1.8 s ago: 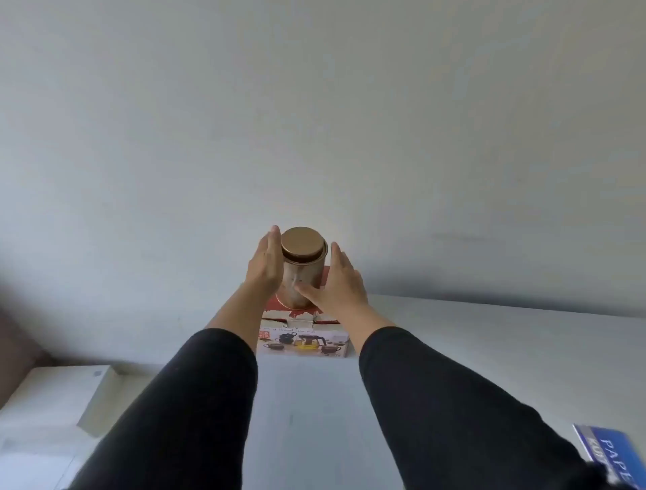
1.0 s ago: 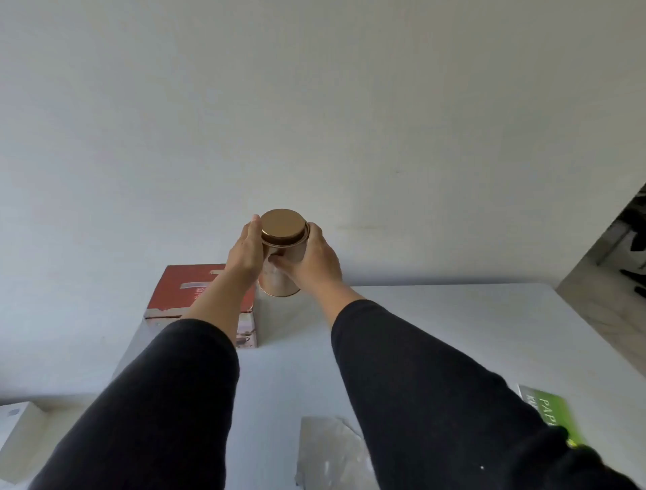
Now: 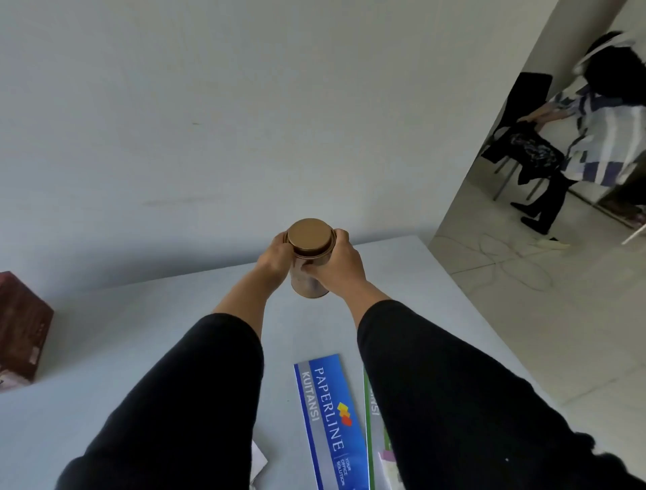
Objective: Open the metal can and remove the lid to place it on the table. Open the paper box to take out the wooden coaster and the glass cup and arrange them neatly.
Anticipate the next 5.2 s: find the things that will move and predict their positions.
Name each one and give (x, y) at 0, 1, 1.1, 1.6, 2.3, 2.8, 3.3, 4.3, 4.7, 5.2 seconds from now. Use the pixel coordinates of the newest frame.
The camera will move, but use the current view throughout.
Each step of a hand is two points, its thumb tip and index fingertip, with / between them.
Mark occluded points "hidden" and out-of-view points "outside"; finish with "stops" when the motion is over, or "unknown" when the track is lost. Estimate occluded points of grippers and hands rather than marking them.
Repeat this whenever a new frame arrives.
bronze metal can: (310, 273) (317, 263) (316, 261) (315, 264) (316, 262) (312, 257) stops
round bronze can lid: (310, 236) (317, 236) (316, 235) (313, 236) (318, 226) (332, 294) (323, 311) stops
left hand: (294, 250)/(298, 235) (330, 261)/(301, 235) (336, 259)/(302, 235) (337, 253)/(305, 237) (336, 262)/(299, 242) (299, 289)/(304, 295) (299, 297)/(307, 308) (196, 293)/(197, 328) outside outside
right hand: (299, 263)/(328, 235) (312, 251)/(325, 222) (312, 243)/(323, 220) (306, 244)/(320, 223) (313, 232)/(329, 217) (325, 307)/(341, 281) (318, 323)/(332, 294) (238, 300)/(256, 273) (6, 376)/(47, 331) outside

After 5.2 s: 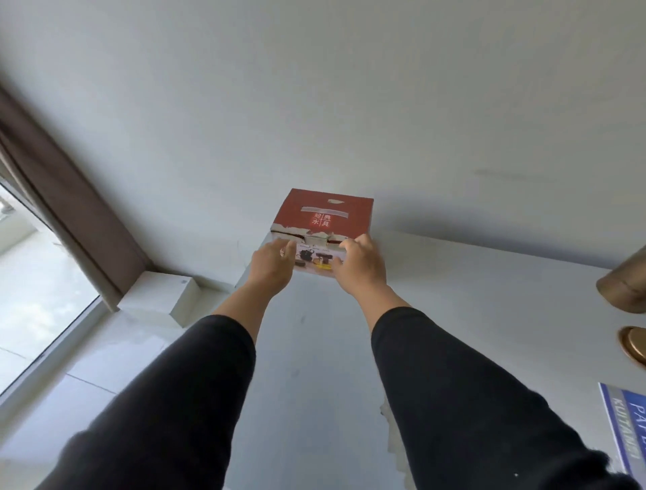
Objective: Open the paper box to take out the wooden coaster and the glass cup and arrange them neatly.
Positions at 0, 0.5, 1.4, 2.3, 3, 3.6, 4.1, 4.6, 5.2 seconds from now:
red printed cardboard box: (322, 228) (327, 232) (341, 235) (337, 241) (320, 264) (301, 292) (291, 291) (286, 295) (285, 296)
left hand: (289, 239)/(289, 242) (295, 239)/(283, 215) (291, 238)/(277, 219) (297, 185)/(298, 173) (266, 208)/(273, 201) (267, 256)/(254, 230) (243, 240)/(242, 227) (223, 276)/(232, 264) (243, 298)/(237, 275)
right hand: (337, 252)/(344, 244) (325, 263)/(327, 255) (310, 249)/(316, 243) (356, 212)/(368, 221) (344, 236)/(353, 245) (297, 275)/(337, 262) (253, 273)/(289, 237) (336, 258)/(349, 227) (311, 319)/(342, 304)

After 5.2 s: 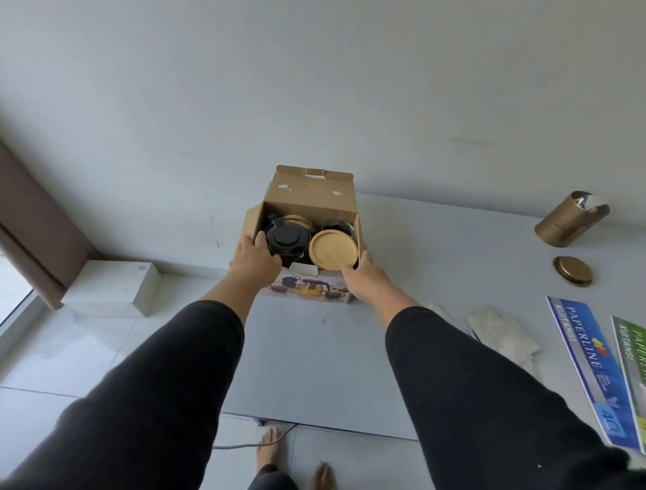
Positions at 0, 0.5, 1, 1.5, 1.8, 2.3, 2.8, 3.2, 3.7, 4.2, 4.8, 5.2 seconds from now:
round wooden coaster: (333, 250) (326, 246) (329, 250) (327, 249) (326, 248) (327, 249) (326, 248) (326, 248) (324, 247) (323, 248) (387, 207) (473, 215)
round wooden coaster: (298, 221) (299, 220) hidden hidden hidden hidden hidden hidden (308, 220) (304, 212) (354, 163) (426, 192)
left hand: (276, 254)/(261, 235) (290, 213)/(285, 210) (296, 202)/(298, 203) (306, 208)/(308, 208) (310, 210)/(311, 210) (312, 213)/(311, 214) (314, 221)/(312, 216) (308, 219)/(309, 216) (303, 215)/(308, 209) (304, 202)/(299, 196) (344, 150)/(348, 143) (414, 179)/(418, 172)
right hand: (349, 265)/(369, 252) (309, 259)/(335, 216) (324, 232)/(340, 216) (304, 257)/(338, 226) (307, 257)/(337, 225) (307, 258)/(337, 226) (306, 258)/(337, 228) (307, 257)/(338, 227) (308, 264)/(335, 224) (309, 268)/(333, 224) (368, 221)/(402, 191) (459, 226)/(483, 197)

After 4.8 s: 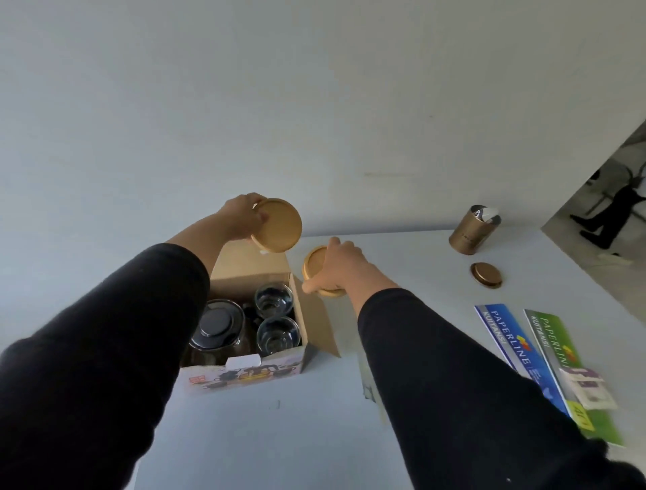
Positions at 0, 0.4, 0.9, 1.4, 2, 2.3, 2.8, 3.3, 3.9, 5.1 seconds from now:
round wooden coaster: (322, 270) (403, 249) (409, 245) (404, 244) (403, 241) (418, 244) (421, 273) (420, 274) (426, 277) (426, 277)
round wooden coaster: (277, 224) (354, 233) (371, 247) (371, 248) (376, 244) (381, 249) (387, 276) stops
left hand: (263, 213)/(266, 203) (340, 223)/(342, 213) (361, 236)/(360, 232) (365, 235)/(360, 231) (387, 254)/(370, 227) (394, 261)/(372, 232) (401, 286)/(378, 255) (402, 285)/(375, 257) (399, 269)/(370, 240) (270, 331)/(262, 329)
right hand: (305, 289)/(333, 245) (392, 265)/(405, 229) (404, 259)/(407, 235) (398, 260)/(397, 230) (399, 255)/(396, 224) (410, 257)/(414, 226) (412, 286)/(418, 256) (411, 286)/(416, 256) (417, 266)/(423, 238) (291, 306)/(280, 300)

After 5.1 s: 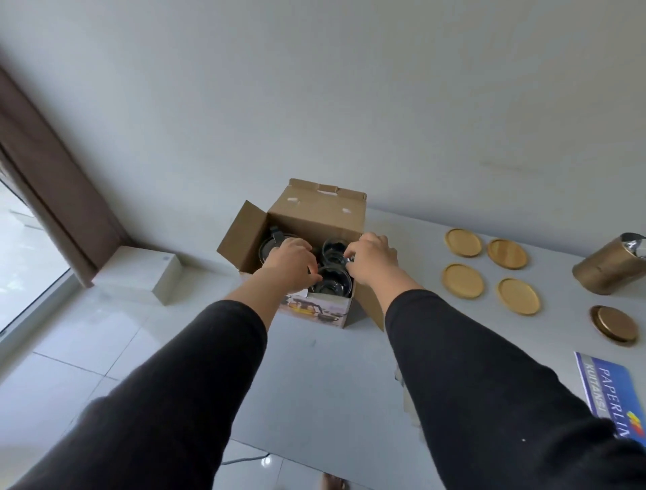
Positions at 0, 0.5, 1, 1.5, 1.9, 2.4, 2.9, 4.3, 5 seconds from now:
glass cup with black handle: (332, 283) (331, 284) (329, 281) (328, 264) (355, 242) (452, 239) (474, 234) stops
glass cup with black handle: (337, 253) (336, 253) (334, 249) (341, 228) (397, 220) (502, 240) (521, 244) (509, 248) (515, 240)
left hand: (323, 274)/(318, 271) (323, 273)/(312, 277) (319, 266)/(310, 271) (316, 244)/(311, 247) (342, 217)/(335, 216) (435, 224)/(428, 229) (457, 228)/(455, 236) (455, 227)/(459, 236) (452, 214)/(452, 229)
right hand: (350, 260)/(343, 253) (351, 264)/(346, 259) (349, 255)/(340, 255) (353, 235)/(347, 236) (408, 228)/(398, 230) (528, 246)/(507, 250) (539, 249)/(524, 249) (525, 253)/(516, 258) (521, 237)/(515, 232)

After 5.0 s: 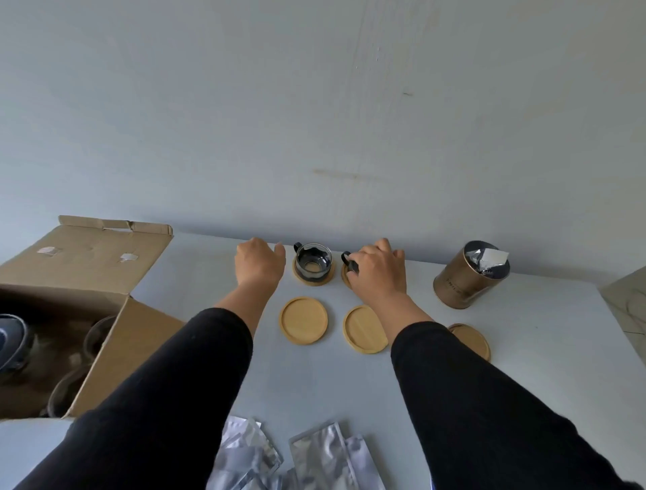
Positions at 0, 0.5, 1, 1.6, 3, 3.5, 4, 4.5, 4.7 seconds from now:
glass cup with black handle: (67, 394) (67, 394) (67, 394) (86, 388) outside (218, 349) (305, 316) stops
glass cup with black handle: (99, 338) (99, 338) (99, 338) (101, 343) (77, 285) (301, 332) (377, 327) (369, 325) (368, 325)
left hand: (275, 244)/(267, 267) (74, 303)/(66, 321) (33, 384)/(46, 387) (53, 392)/(64, 391) outside (196, 341)/(192, 328) (282, 312)/(280, 311) (284, 310)/(282, 314) (284, 310)/(285, 314)
right hand: (353, 264)/(353, 256) (176, 302)/(185, 295) (86, 316)/(90, 323) (106, 308)/(109, 311) (79, 239)/(82, 240) (320, 297)/(307, 296) (391, 303)/(380, 300) (379, 299)/(373, 299) (377, 300)/(371, 303)

